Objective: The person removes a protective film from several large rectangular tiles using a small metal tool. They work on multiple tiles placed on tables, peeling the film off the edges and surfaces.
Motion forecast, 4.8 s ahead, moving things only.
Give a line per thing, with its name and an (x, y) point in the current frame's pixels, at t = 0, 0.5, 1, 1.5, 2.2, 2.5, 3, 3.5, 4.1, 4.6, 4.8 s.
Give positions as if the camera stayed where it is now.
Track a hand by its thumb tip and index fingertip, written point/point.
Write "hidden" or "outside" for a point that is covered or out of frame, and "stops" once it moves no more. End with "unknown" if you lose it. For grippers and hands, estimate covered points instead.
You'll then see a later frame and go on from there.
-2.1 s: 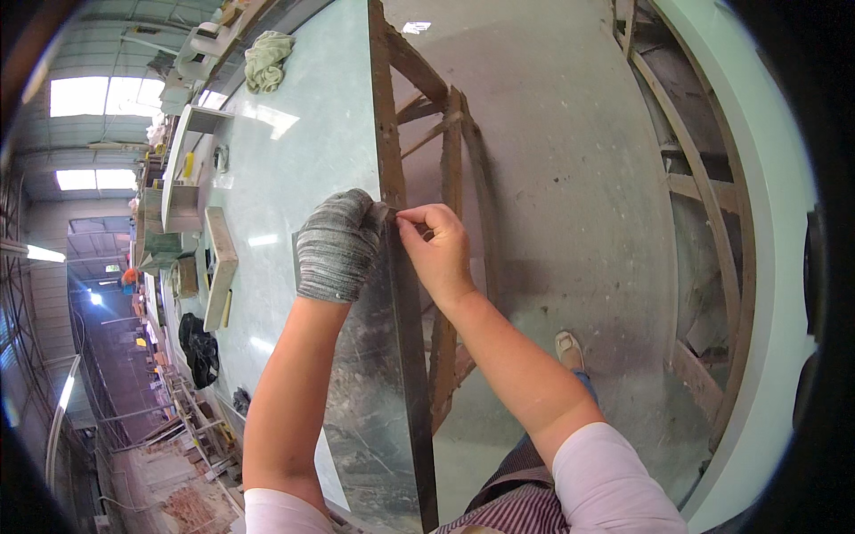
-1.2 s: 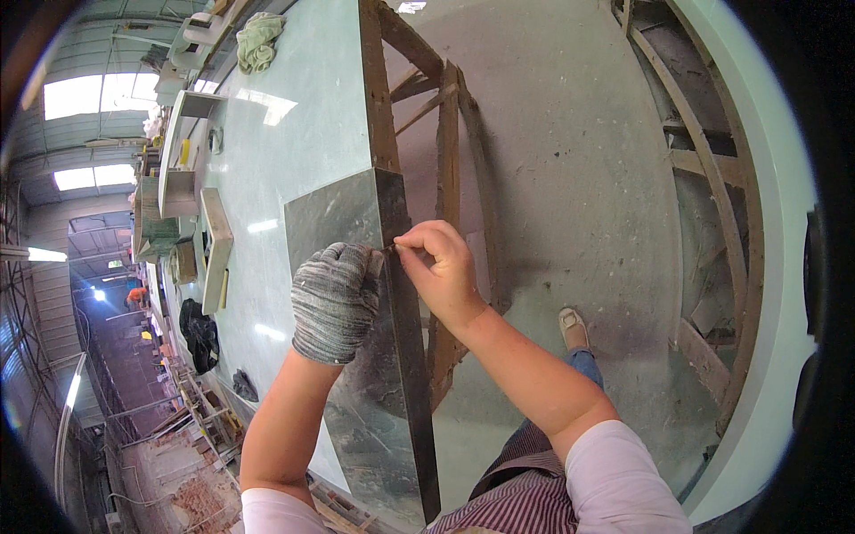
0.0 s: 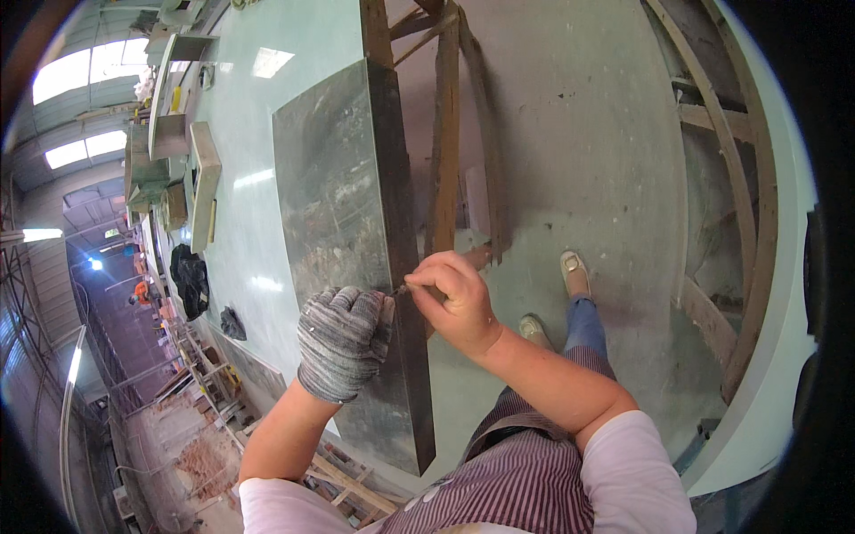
small thin metal blade: (399, 290) (406, 342) (412, 384) (416, 414) (421, 448) (422, 456) (428, 480) (434, 504) outside outside (361, 527)
left hand: (383, 301)/(378, 304) (388, 356)/(386, 360) (398, 399)/(395, 399) (402, 426)/(400, 430) (409, 459)/(407, 464) (411, 467)/(409, 474) (418, 485)/(415, 491) (429, 510)/(422, 513) outside outside/(373, 531) (368, 530)/(355, 525)
right hand: (414, 288)/(416, 280) (419, 338)/(422, 333) (425, 378)/(425, 376) (428, 407)/(428, 407) (429, 441)/(433, 441) (431, 450)/(436, 449) (468, 451)/(466, 442) (442, 506)/(439, 496) outside outside (365, 531)/(366, 528)

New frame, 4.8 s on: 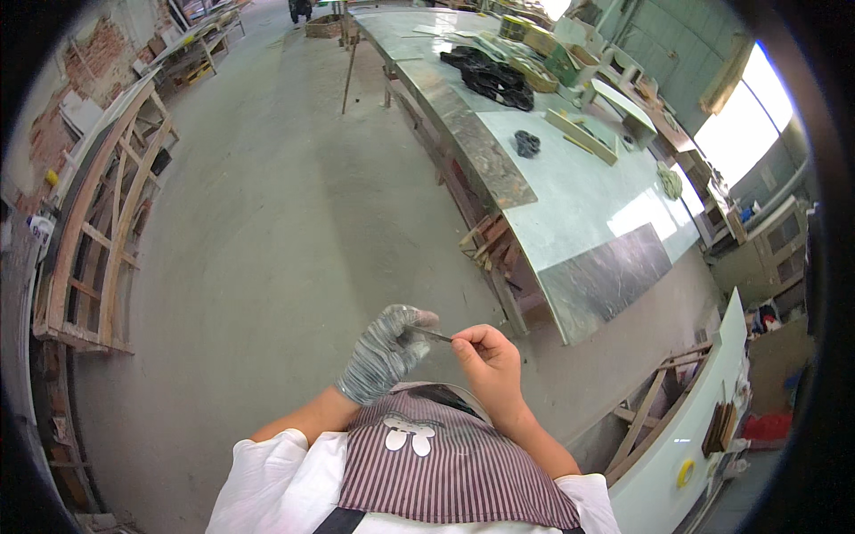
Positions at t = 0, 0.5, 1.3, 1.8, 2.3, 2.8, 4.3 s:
small thin metal blade: (436, 335) (386, 298) (386, 278) (372, 272) (368, 257) (389, 222) (406, 76)
left hand: (429, 348)/(427, 324) (382, 312)/(382, 278) (380, 281)/(378, 275) (362, 266)/(366, 266) (370, 268)/(371, 266) (341, 184)/(347, 195) (398, 79)/(396, 81)
right hand: (456, 345)/(454, 343) (400, 303)/(400, 301) (389, 279)/(390, 278) (376, 275)/(377, 279) (374, 265)/(374, 269) (398, 225)/(396, 231) (412, 74)/(413, 72)

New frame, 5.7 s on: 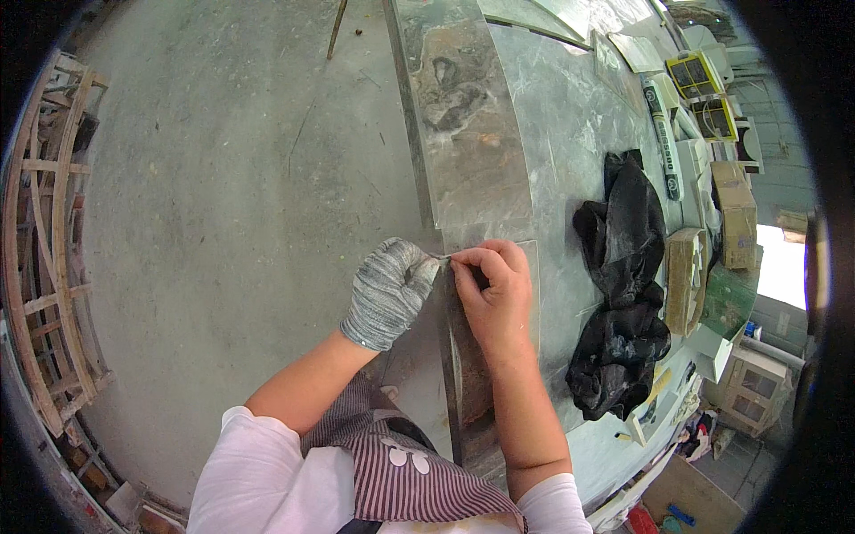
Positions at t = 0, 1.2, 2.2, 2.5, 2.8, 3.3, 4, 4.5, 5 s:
small thin metal blade: (442, 256) (450, 326) (456, 381) (457, 396) (458, 410) (461, 431) (462, 455) (463, 468) (464, 483)
left hand: (429, 264)/(423, 264) (439, 334)/(433, 335) (447, 386)/(440, 387) (448, 401)/(442, 402) (448, 413)/(443, 414) (450, 434)/(447, 435) (451, 457)/(448, 457) (454, 468)/(450, 468) (455, 484)/(450, 482)
right hand: (462, 268)/(464, 259) (468, 329)/(468, 323) (472, 382)/(473, 379) (473, 397)/(474, 394) (473, 412)/(475, 410) (474, 431)/(476, 431) (474, 455)/(477, 456) (475, 470)/(477, 471) (477, 486)/(479, 486)

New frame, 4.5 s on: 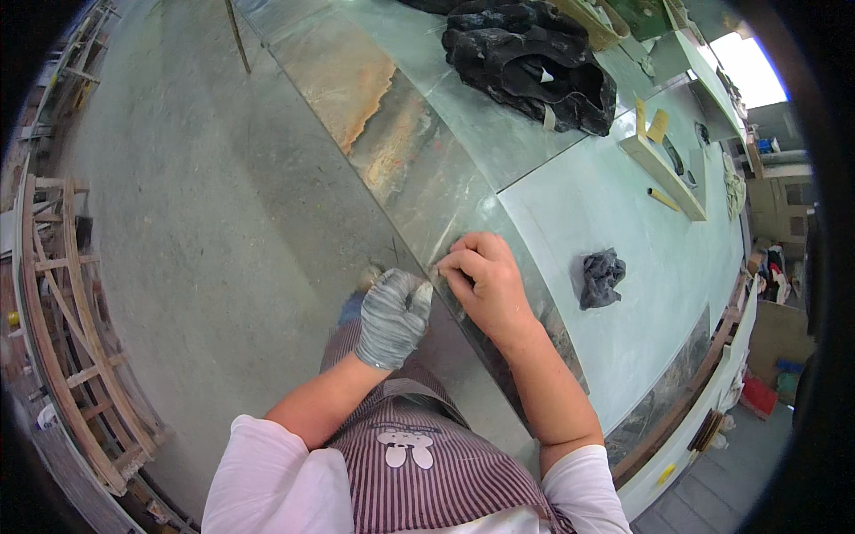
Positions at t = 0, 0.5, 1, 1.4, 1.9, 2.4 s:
small thin metal blade: (434, 275) (457, 311) (480, 348) (498, 373) (516, 397) (525, 414)
left hand: (427, 285)/(422, 288) (449, 322)/(441, 323) (473, 355)/(468, 358) (490, 381)/(485, 383) (507, 405)/(501, 405) (519, 422)/(514, 421)
right hand: (452, 272)/(450, 266) (476, 308)/(475, 301) (498, 342)/(497, 339) (515, 370)/(515, 368) (530, 395)/(531, 393) (537, 409)/(541, 409)

